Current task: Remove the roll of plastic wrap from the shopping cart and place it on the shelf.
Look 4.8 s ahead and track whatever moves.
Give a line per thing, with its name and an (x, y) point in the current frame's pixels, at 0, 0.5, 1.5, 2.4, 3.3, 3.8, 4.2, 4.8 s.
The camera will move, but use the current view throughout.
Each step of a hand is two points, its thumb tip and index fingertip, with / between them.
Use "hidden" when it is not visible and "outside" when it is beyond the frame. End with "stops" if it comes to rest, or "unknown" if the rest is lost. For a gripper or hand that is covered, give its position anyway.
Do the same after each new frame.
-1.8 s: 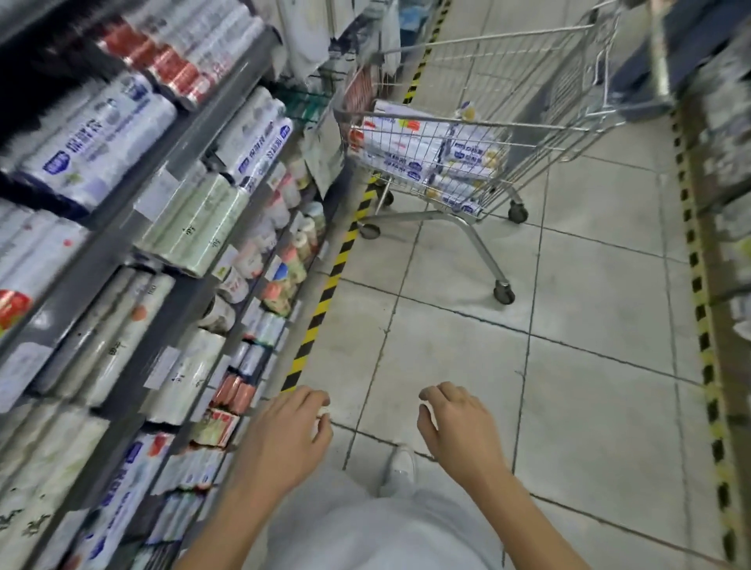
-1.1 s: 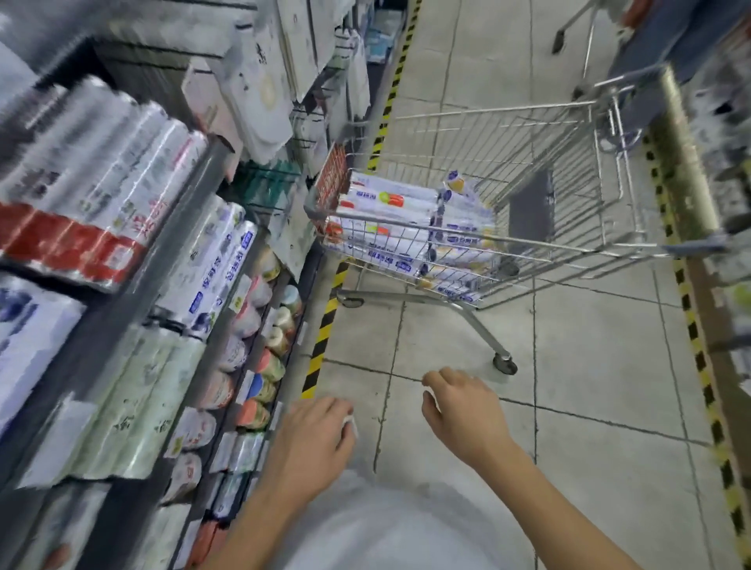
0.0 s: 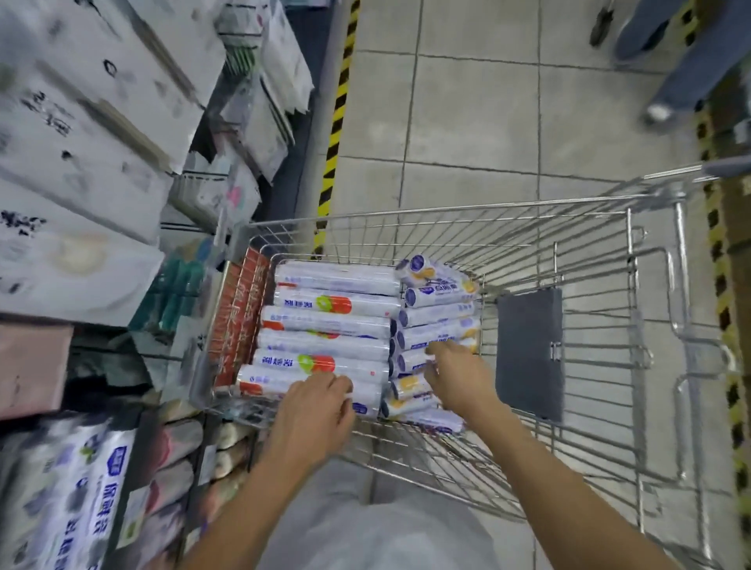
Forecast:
white plastic wrap roll with orange print: (439, 294) (440, 309) (334, 361) (302, 360) (268, 567) outside outside outside
white plastic wrap roll with orange print: (438, 314) (438, 314) (436, 318) (394, 336) (313, 545) outside hidden hidden
left hand: (345, 410)/(345, 404) (352, 329)/(351, 330) (352, 330)/(346, 331) (313, 331)/(309, 333) outside outside unknown
right hand: (429, 362)/(431, 353) (434, 302)/(423, 280) (440, 318)/(422, 296) (380, 316)/(384, 304) (288, 523)/(285, 470) outside unknown

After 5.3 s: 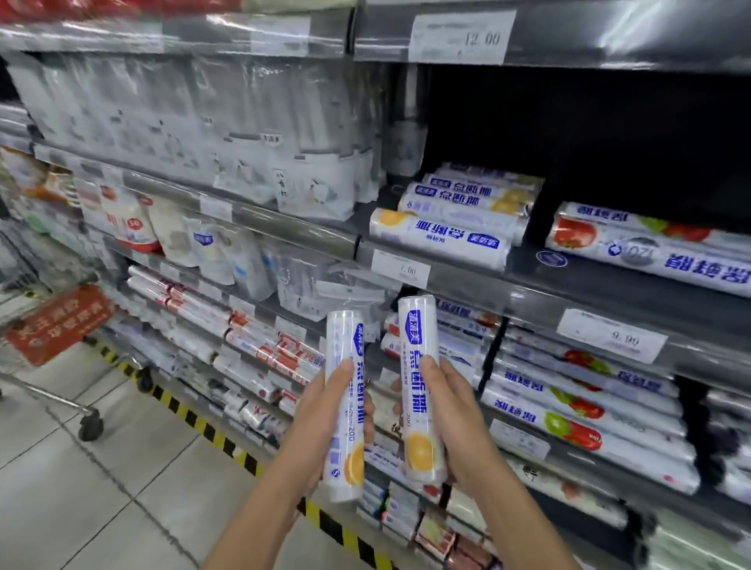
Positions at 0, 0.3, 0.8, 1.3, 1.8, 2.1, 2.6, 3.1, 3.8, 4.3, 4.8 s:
white plastic wrap roll with orange print: (344, 405) (344, 333) (340, 296) (334, 292) (346, 282) (365, 278) (445, 235) (444, 235) (440, 239) (440, 239) hidden
white plastic wrap roll with orange print: (421, 389) (340, 269) (323, 183) (365, 195) (316, 154) (316, 154) (316, 154) (316, 154) (316, 154) (316, 154) hidden
left hand: (357, 359)/(366, 382) (351, 290)/(365, 313) (340, 257)/(358, 285) (335, 256)/(350, 278) (334, 243)/(361, 251) (345, 248)/(384, 256) (376, 253)/(364, 227) (377, 260)/(365, 232) (356, 247)/(360, 227) (357, 403)/(363, 400) outside
right hand: (422, 356)/(410, 353) (403, 295)/(414, 297) (396, 246)/(421, 213) (417, 235)/(430, 208) (375, 237)/(391, 213) (344, 262)/(356, 254) (424, 238)/(439, 204) (426, 237)/(435, 205) (428, 247)/(433, 233) (426, 452)/(431, 453) outside

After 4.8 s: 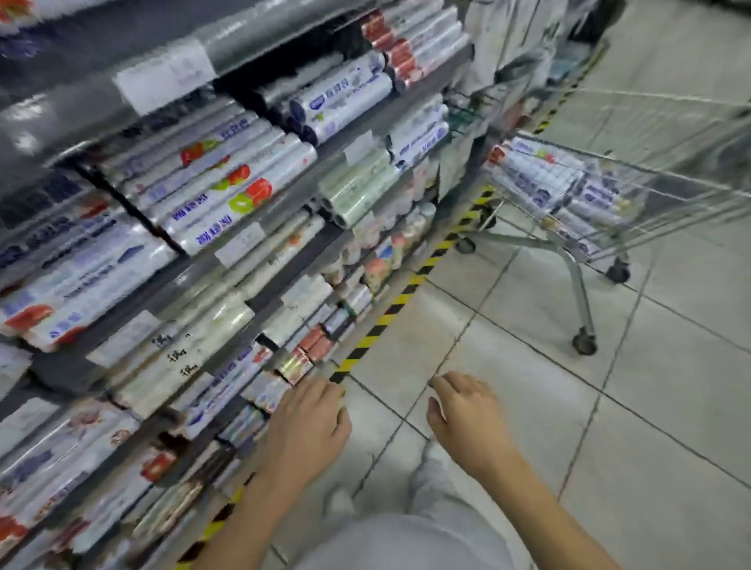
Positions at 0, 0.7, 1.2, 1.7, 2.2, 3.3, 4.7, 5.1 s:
white plastic wrap roll with orange print: hidden hidden hidden (601, 195) (601, 195) (579, 158) (568, 136) (588, 95)
white plastic wrap roll with orange print: hidden hidden hidden (596, 205) (596, 205) (596, 205) (628, 127) (654, 66)
left hand: (340, 411)/(337, 407) (495, 340)/(488, 345) (514, 214)/(506, 223) (579, 126)/(572, 131) (593, 119)/(582, 129) (598, 146)/(578, 150) (589, 123)/(581, 128) (608, 69)/(606, 83)
right hand: (439, 408)/(439, 399) (578, 337)/(576, 336) (585, 217)/(584, 219) (610, 167)/(607, 173) (627, 153)/(624, 157) (591, 139)/(588, 143) (626, 119)/(623, 127) (651, 62)/(647, 64)

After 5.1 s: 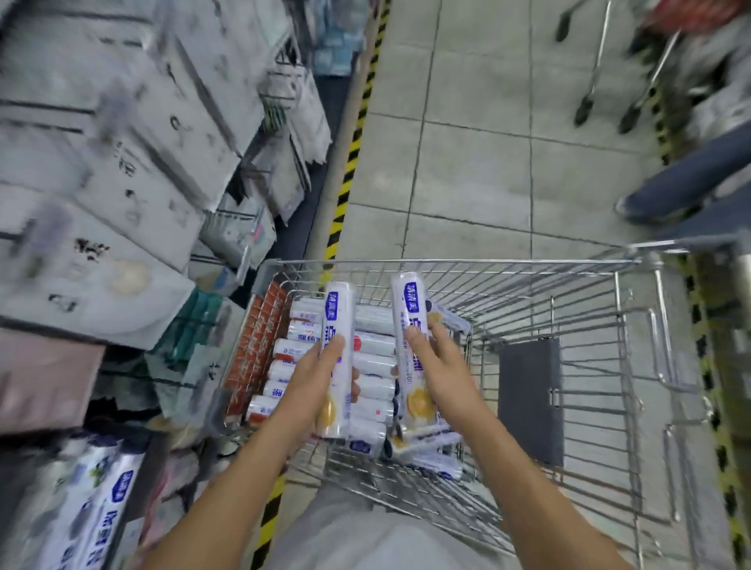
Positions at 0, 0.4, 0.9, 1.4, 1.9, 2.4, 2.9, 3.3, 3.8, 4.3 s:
white plastic wrap roll with orange print: (336, 360) (300, 448) outside hidden hidden hidden hidden hidden hidden hidden
white plastic wrap roll with orange print: (414, 353) (405, 410) outside hidden hidden hidden hidden hidden hidden hidden
left hand: (341, 337)/(353, 348) (306, 432)/(319, 421) outside unknown
right hand: (408, 327)/(404, 318) (388, 372)/(374, 360) outside unknown

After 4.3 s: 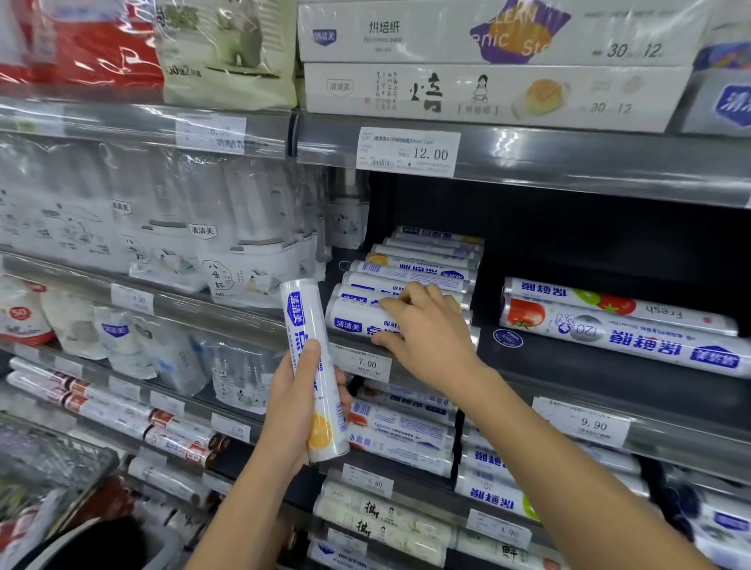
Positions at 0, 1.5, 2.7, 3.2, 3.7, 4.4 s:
white plastic wrap roll with orange print: (313, 370) (389, 297) (417, 247) (426, 251) (426, 251) hidden
left hand: (315, 339)/(327, 353) (357, 318)/(355, 309) (357, 351)/(320, 320) (330, 363)/(314, 326) (405, 530)/(400, 510) outside
right hand: (371, 331)/(382, 302) (384, 309)/(383, 286) (422, 253)/(423, 234) (446, 272)/(442, 266) (546, 549)/(538, 543) outside

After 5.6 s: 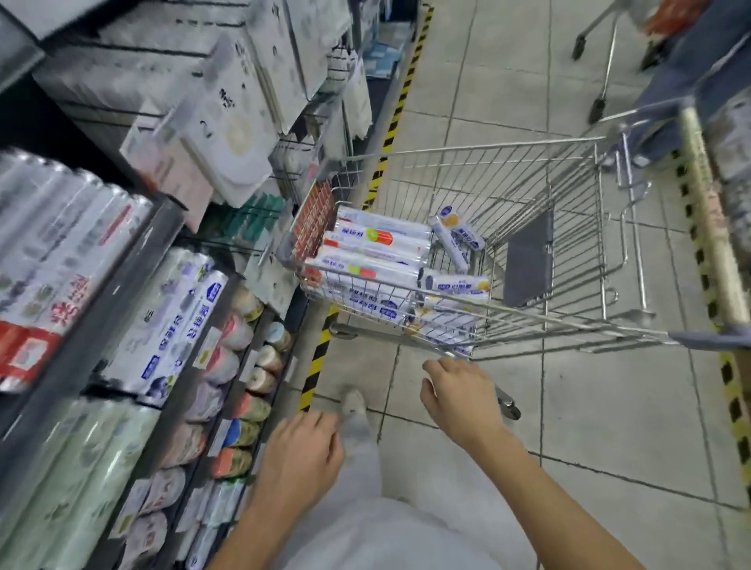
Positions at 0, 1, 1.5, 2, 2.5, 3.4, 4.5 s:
white plastic wrap roll with orange print: (455, 284) (455, 284) (455, 286) (435, 251) (407, 260) (391, 230) (301, 308)
white plastic wrap roll with orange print: hidden (454, 282) (454, 282) (454, 282) (451, 281) (459, 235) (365, 208)
left hand: (333, 438)/(330, 444) (402, 262)/(403, 254) (396, 256)/(391, 265) (426, 245)/(417, 245) (421, 255)/(413, 257) (406, 221)/(397, 228) (296, 277)/(313, 291)
right hand: (433, 392)/(437, 385) (475, 263)/(476, 264) (464, 290)/(450, 274) (435, 236)/(437, 238) (455, 264)/(455, 276) (454, 221)/(453, 236) (345, 176)/(329, 197)

